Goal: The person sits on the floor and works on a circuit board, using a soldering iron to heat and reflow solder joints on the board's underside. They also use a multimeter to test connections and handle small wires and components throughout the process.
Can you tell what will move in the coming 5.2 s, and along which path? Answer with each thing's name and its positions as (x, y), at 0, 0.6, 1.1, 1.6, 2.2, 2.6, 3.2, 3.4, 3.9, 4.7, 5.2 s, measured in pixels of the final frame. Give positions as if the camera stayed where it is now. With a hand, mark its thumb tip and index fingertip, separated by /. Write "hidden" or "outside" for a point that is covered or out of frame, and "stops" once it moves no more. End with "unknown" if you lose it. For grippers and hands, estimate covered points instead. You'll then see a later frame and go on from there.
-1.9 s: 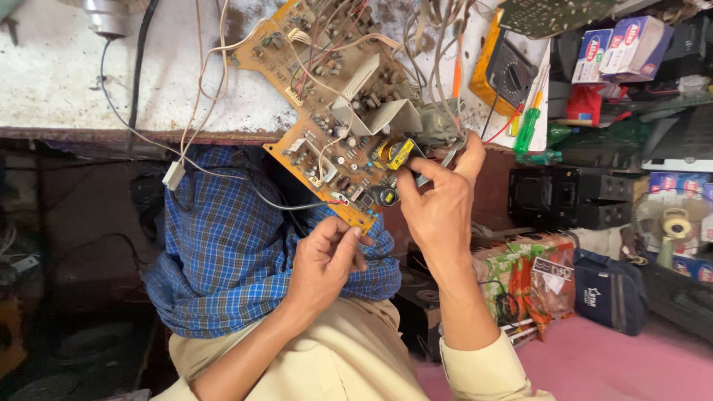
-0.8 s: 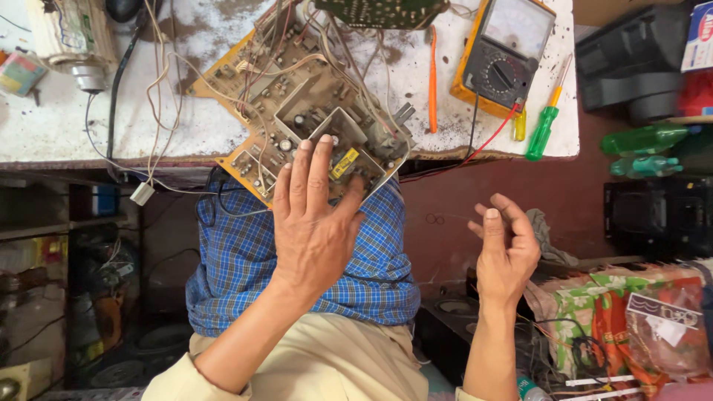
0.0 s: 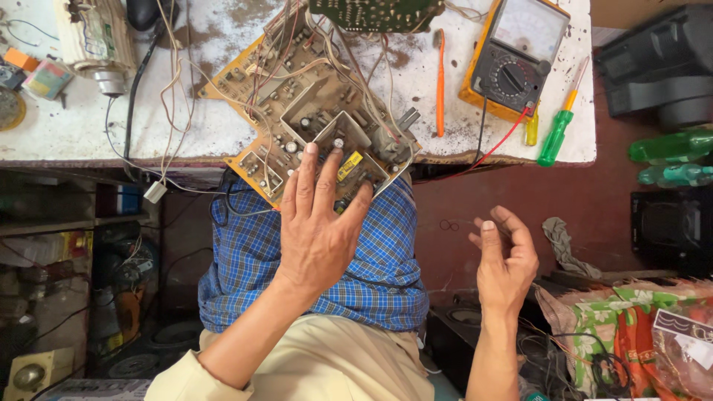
orange-brown circuit board: (312, 109) (305, 114) (306, 121) (304, 111) (292, 114) (286, 111) (283, 132) (283, 132) (283, 132) (292, 124) (295, 123)
small black electronic component: hidden hidden hidden hidden hidden hidden (330, 251) (329, 256) (331, 258) (350, 187) hidden
left hand: (356, 208)/(367, 183) (353, 214)/(361, 183) (333, 218)/(348, 184) (353, 225)/(350, 180) (345, 197)/(347, 194) (330, 185)/(335, 174) (316, 271)/(301, 240) (311, 268)/(302, 238) (310, 258)/(319, 260) (313, 251)/(310, 256) (314, 249)/(309, 251)
right hand: (489, 223)/(496, 210) (475, 227)/(486, 211) (457, 223)/(471, 204) (419, 179)/(427, 165) (425, 195)/(441, 174) (447, 209)/(459, 190) (351, 257)/(346, 240) (353, 262)/(349, 249) (348, 263)/(344, 251) (362, 199)/(362, 187) (354, 193)/(358, 181)

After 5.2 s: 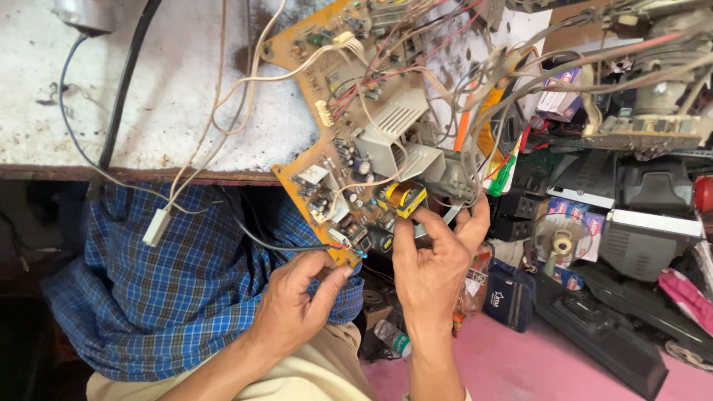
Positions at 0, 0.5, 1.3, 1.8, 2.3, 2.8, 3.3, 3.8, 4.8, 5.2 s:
orange-brown circuit board: (362, 134) (362, 131) (363, 129) (363, 127) (360, 130) (358, 130) (345, 147) stops
small black electronic component: hidden hidden hidden hidden hidden hidden (420, 272) (407, 297) (429, 271) (441, 271)
red multimeter probe: hidden hidden hidden hidden hidden hidden hidden hidden (422, 252) (456, 260)
left hand: (346, 273)/(334, 272) (344, 273)/(332, 272) (342, 272)/(335, 267) (343, 272)/(338, 266) (341, 271)/(336, 264) (342, 270)/(334, 266) (347, 294)/(339, 300) (414, 293)/(415, 290) (428, 268)/(431, 264) (442, 268)/(442, 264)
right hand: (404, 220)/(409, 209) (403, 218)/(411, 206) (400, 218)/(407, 209) (401, 217)/(408, 206) (400, 215)/(406, 203) (397, 213)/(404, 197) (426, 279)/(430, 271) (405, 295)/(408, 287) (439, 246)/(442, 245) (462, 276)/(457, 249)

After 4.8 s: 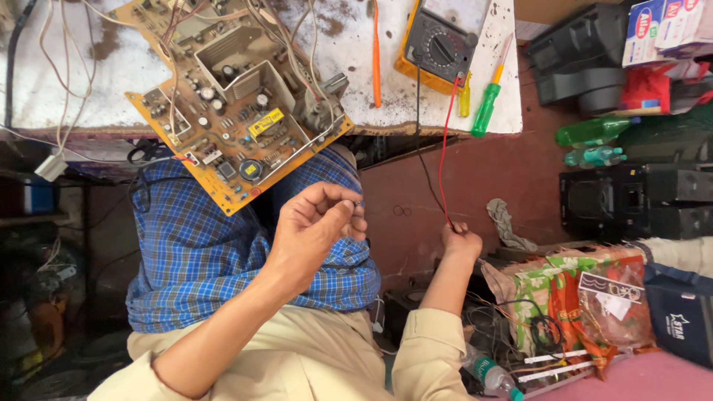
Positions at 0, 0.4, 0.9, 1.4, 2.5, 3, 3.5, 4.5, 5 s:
small black electronic component: (356, 205) (370, 203) (359, 195) (368, 202) (375, 206) (375, 208) (371, 207) (372, 211) (377, 207)
red multimeter probe: (451, 225) (428, 203) (384, 208) (381, 192) (399, 212) (403, 207) (440, 205) (388, 217) (390, 212)
black multimeter probe: hidden (438, 208) (375, 206) (372, 205) (372, 212) (372, 214) (370, 214) hidden hidden
left hand: (351, 200)/(360, 198) (366, 198)/(372, 196) (355, 186)/(355, 192) (353, 195)/(354, 204) (361, 202)/(363, 208) (362, 201)/(361, 208) (361, 203)/(362, 208) (362, 204)/(364, 209) (366, 200)/(363, 205)
right hand: (476, 216)/(474, 213) (436, 220)/(431, 192) (389, 234)/(377, 210) (384, 239)/(375, 206) (387, 223)/(388, 201) (389, 221)/(391, 197) (439, 210)/(430, 179) (400, 222)/(392, 204) (402, 221)/(392, 200)

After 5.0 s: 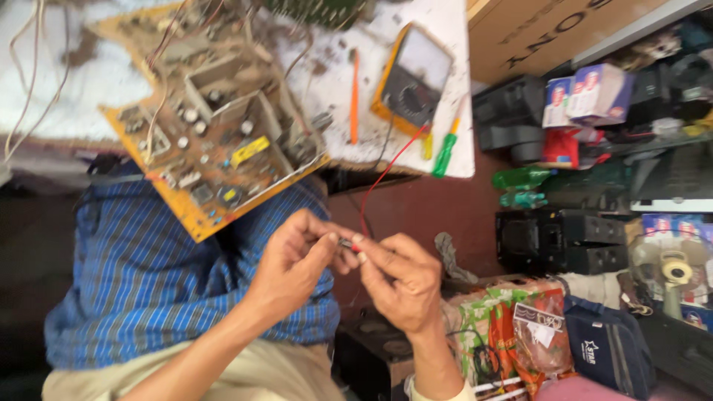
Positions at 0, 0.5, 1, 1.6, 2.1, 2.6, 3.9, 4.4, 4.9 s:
small black electronic component: (343, 242) (344, 237) (344, 238) (345, 253) (67, 239) outside outside outside outside
left hand: (333, 234)/(330, 239) (339, 230)/(336, 235) (337, 230)/(334, 236) (332, 245)/(332, 249) (52, 247)/(70, 245) outside outside outside outside
right hand: (366, 257)/(359, 237) (368, 255)/(361, 235) (367, 255)/(361, 233) (356, 263)/(358, 236) (225, 243)/(214, 234) outside outside outside outside

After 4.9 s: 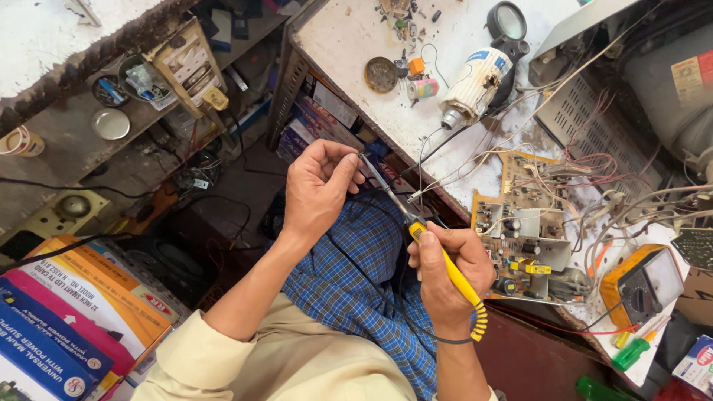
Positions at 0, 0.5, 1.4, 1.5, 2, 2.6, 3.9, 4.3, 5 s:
small black electronic component: (360, 156) (364, 159) (369, 163) (369, 163) (369, 162) (367, 164) (286, 190) (320, 161) (380, 162)
yellow soldering iron: (427, 242) (427, 249) (432, 252) (432, 252) (429, 258) (429, 259) (360, 13) (347, 21) (347, 21)
left hand: (353, 157)/(354, 155) (358, 161)/(358, 161) (363, 165)/(363, 163) (363, 166)/(363, 164) (362, 166)/(361, 165) (362, 168)/(361, 167) (277, 188)/(275, 187) (308, 162)/(306, 155) (371, 169)/(375, 157)
right hand: (429, 236)/(430, 232) (428, 241)/(429, 243) (437, 244)/(437, 255) (437, 244)/(436, 254) (430, 250)/(433, 258) (433, 252)/(433, 261) (344, 22)/outside (332, 144)/(332, 137) (385, 162)/(381, 164)

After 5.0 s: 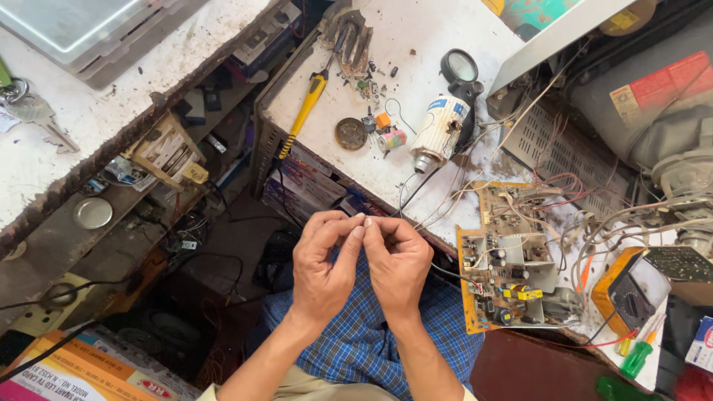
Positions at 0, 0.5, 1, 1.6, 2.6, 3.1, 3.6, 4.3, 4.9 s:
small black electronic component: (364, 223) (361, 218) (372, 204) (371, 196) (395, 179) (365, 152) (336, 149) stops
round flux tin: (351, 134) (351, 134) (351, 134) (351, 134) (353, 152) (348, 160) (338, 161) stops
left hand: (357, 233)/(359, 221) (354, 209)/(355, 214) (365, 197)/(357, 199) (354, 186)/(358, 196) (357, 165)/(344, 131) (355, 168)/(338, 137) (344, 165)/(339, 134) stops
right hand: (369, 221)/(366, 222) (369, 221)/(367, 211) (377, 208)/(374, 205) (383, 198)/(377, 201) (399, 181)/(398, 186) (369, 149)/(373, 156) (340, 146)/(342, 143) stops

